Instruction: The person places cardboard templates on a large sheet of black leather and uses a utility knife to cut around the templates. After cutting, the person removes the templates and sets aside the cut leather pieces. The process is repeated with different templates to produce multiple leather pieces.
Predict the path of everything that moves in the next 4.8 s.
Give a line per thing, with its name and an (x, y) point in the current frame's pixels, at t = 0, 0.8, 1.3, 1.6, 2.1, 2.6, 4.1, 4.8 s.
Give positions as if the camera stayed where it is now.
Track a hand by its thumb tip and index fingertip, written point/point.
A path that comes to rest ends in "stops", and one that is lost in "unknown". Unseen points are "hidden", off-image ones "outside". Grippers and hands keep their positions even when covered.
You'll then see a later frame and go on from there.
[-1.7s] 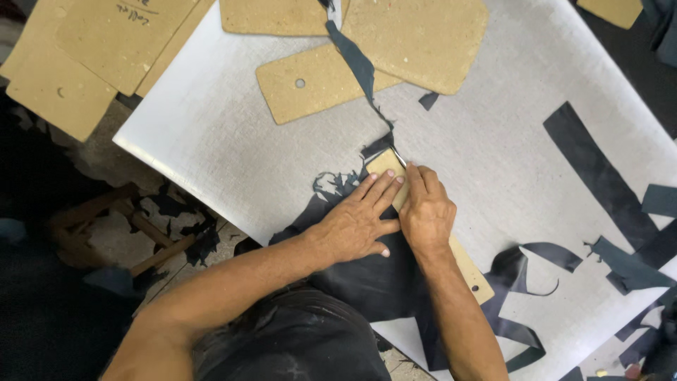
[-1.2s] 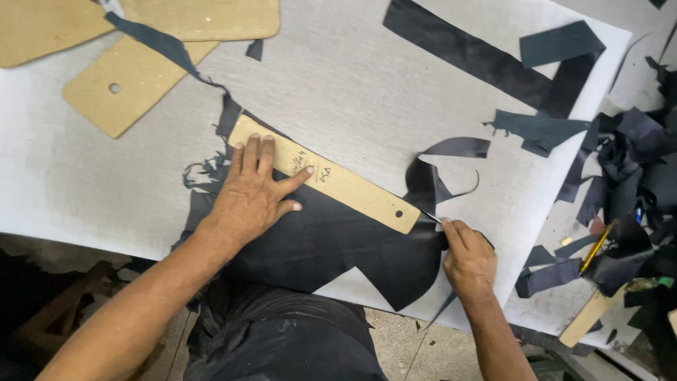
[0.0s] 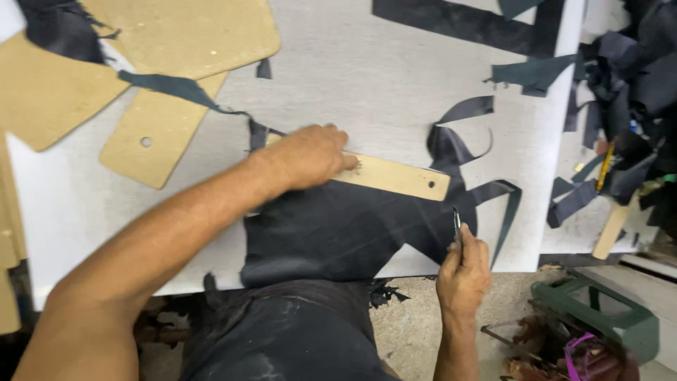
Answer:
silver utility knife: (457, 228) (326, 179) (450, 207) (426, 180) (490, 141) hidden (559, 139) (559, 139)
long narrow cardboard template: (358, 169) (360, 169) (364, 171) (293, 75) (272, 88) stops
long black leather strip: hidden hidden hidden (345, 163) (413, 158) (408, 164) (402, 164) (424, 158)
long black leather strip: (460, 23) (460, 23) (460, 23) (460, 23) (460, 23) (460, 23) (437, 23) (438, 215)
jagged teal leather scrap: (532, 72) (532, 72) (532, 72) (532, 72) (532, 72) (510, 72) outside outside
folded black and teal leather strip: (542, 19) (542, 19) (542, 19) (542, 19) (542, 19) (533, 5) (569, 77) (569, 77)
left hand: (344, 169)/(350, 167) (302, 158)/(334, 162) (295, 168)/(327, 154) (249, 147)/(236, 106) (361, 170)/(359, 135) (358, 174)/(354, 145) (346, 159)/(345, 148) (403, 233)/(401, 228)
right hand: (453, 239)/(456, 222) (337, 199)/(320, 172) (474, 228)/(461, 206) (419, 187)/(434, 172) (491, 149)/(499, 142) (511, 89)/(522, 94) (519, 55)/(539, 46) (498, 199)/(511, 183)

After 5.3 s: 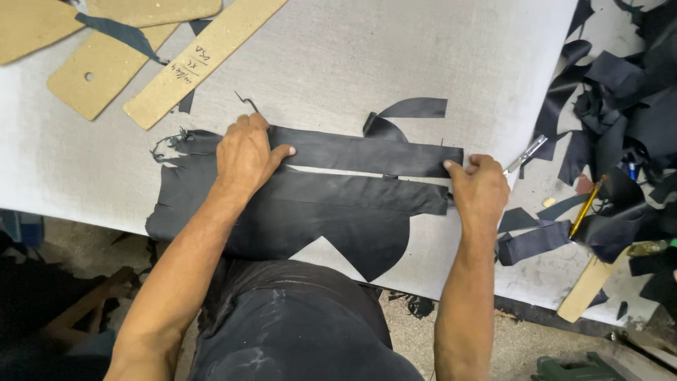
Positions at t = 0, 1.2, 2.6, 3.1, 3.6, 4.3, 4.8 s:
long black leather strip: (365, 155) (353, 192) (363, 201) stops
short black leather strip with angled end: hidden (500, 167) (455, 160) (454, 159) (452, 159) (460, 160) (463, 163)
dark leather offcut: hidden hidden outside (548, 232) stops
left hand: (290, 147)/(263, 130) (323, 197)/(320, 168) (450, 143)/(449, 138) (450, 144)/(447, 138) (450, 143)/(448, 139) (458, 144)/(452, 140) (458, 144)/(454, 141)
right hand: (449, 166)/(475, 161) (499, 203)/(502, 201) (676, 305)/outside (638, 283)/(632, 277) outside (648, 157)/(670, 162) outside

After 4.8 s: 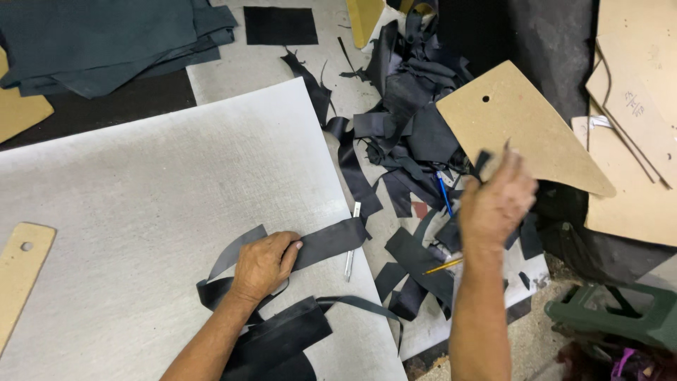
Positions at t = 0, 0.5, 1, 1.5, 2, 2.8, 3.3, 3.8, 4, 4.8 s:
long black leather strip: (277, 345) (277, 345) (277, 345) (277, 345) (277, 345) (277, 345) (277, 345) (277, 345) (277, 345) (253, 339)
short black leather rectangle: hidden hidden hidden hidden hidden hidden (346, 294) (241, 208) (231, 208) (231, 208)
short black leather strip with angled end: (326, 242) (326, 241) (329, 243) (329, 243) (327, 245) (325, 241) (323, 243) (306, 251) stops
left hand: (300, 243)/(297, 241) (300, 243)/(298, 242) (299, 246)/(296, 244) (298, 245)/(297, 245) (299, 246)/(295, 245) (300, 244)/(294, 238) (321, 300)/(316, 228) (202, 222)/(195, 203) (162, 248)/(151, 228) outside
right hand: (471, 179)/(516, 148) (434, 92)/(442, 98) (448, 210)/(454, 193) (433, 108)/(436, 107) (465, 113)/(469, 89) (457, 187)/(452, 181) (366, 309)/(353, 297) (308, 196)/(317, 167) (337, 217)/(344, 192) (317, 307)/(337, 293)

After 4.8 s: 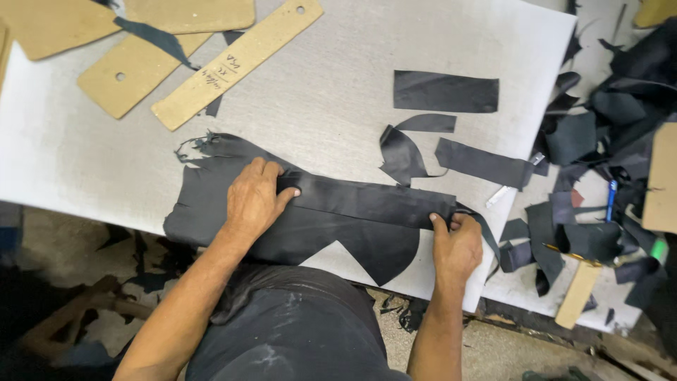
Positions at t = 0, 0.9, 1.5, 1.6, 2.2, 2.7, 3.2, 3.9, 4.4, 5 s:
large black leather sheet: (291, 222) (291, 222) (257, 198) (258, 200) (269, 200) (282, 209) (290, 211) (296, 188) (301, 184) (308, 177)
long black leather strip: (365, 202) (325, 60) stops
long black leather strip: (365, 206) (324, 67) (328, 63) stops
left hand: (295, 192)/(278, 174) (260, 30)/outside (377, 201)/(377, 168) (382, 218)/(381, 180) (317, 242)/(327, 224) (239, 153)/(224, 129) (247, 150)/(233, 147) (249, 102)/(230, 100) (200, 180)/(175, 178) (238, 198)/(213, 171)
right hand: (434, 217)/(455, 219) (438, 131)/(446, 119) (423, 136)/(430, 137) (434, 122)/(441, 123) (508, 176)/(519, 170) (385, 261)/(395, 262) (417, 201)/(445, 202) (450, 144)/(459, 131) (427, 226)/(439, 232) (458, 212)/(466, 203)

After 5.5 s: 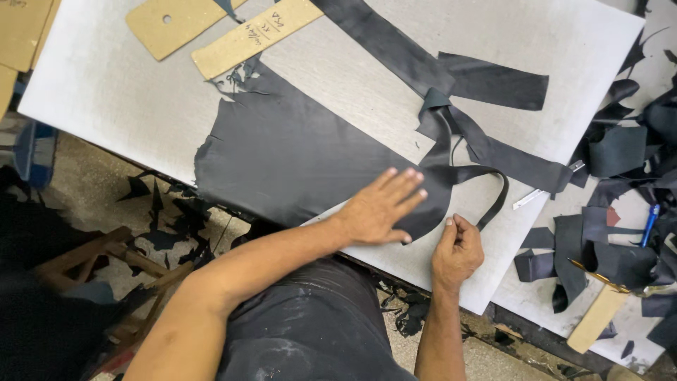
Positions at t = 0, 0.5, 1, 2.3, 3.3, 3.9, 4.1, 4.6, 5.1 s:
long narrow cardboard template: (270, 28) (270, 28) (283, 4) (347, 165) (362, 175) stops
large black leather sheet: (312, 159) (324, 165) (303, 176) stops
left hand: (414, 240)/(423, 187) (340, 91)/(344, 54) (250, 20)/outside (311, 157)/(309, 123) (330, 201)/(347, 164) (290, 133)/(307, 118) (292, 132)/(310, 116) (290, 130)/(309, 118) (288, 127)/(307, 114)
right hand: (451, 221)/(456, 217) (456, 215)/(462, 213) (460, 197)/(465, 200) (440, 244)/(451, 246) (413, 244)/(425, 238) (417, 246)/(430, 238) (418, 245)/(432, 238) (416, 246)/(428, 239) (412, 243)/(425, 235)

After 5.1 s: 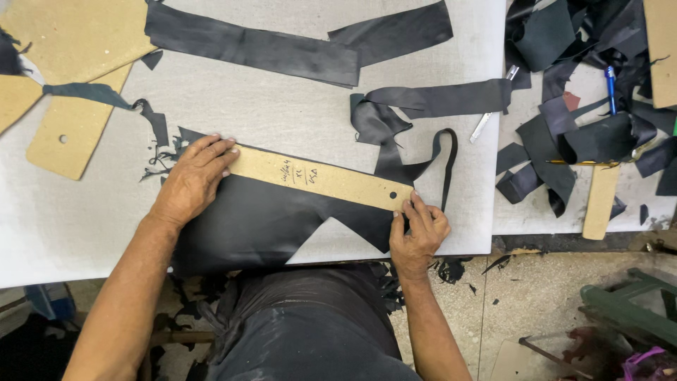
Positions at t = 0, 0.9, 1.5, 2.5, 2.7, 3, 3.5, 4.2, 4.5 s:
silver utility knife: (494, 104) (497, 134) (407, 166) (431, 211) (420, 207) (416, 225) (404, 250) (237, 178) (240, 196)
long narrow cardboard template: (315, 178) (318, 174) (319, 176) (318, 180) (319, 179) (322, 181) (328, 181) (341, 184) (344, 186)
left hand: (226, 172)/(236, 151) (355, 237)/(350, 190) (328, 237)/(317, 185) (345, 228)/(346, 194) (386, 229)/(401, 195) (383, 223)/(404, 193) (347, 199)/(354, 195) (319, 176)/(309, 164) (315, 178)/(320, 173)
right hand: (395, 215)/(404, 203) (498, 138)/(505, 138) (412, 186)/(417, 162) (431, 225)/(438, 209) (420, 222)/(427, 202) (413, 239)/(421, 220) (414, 277)/(417, 257) (243, 180)/(248, 167) (246, 213)/(251, 192)

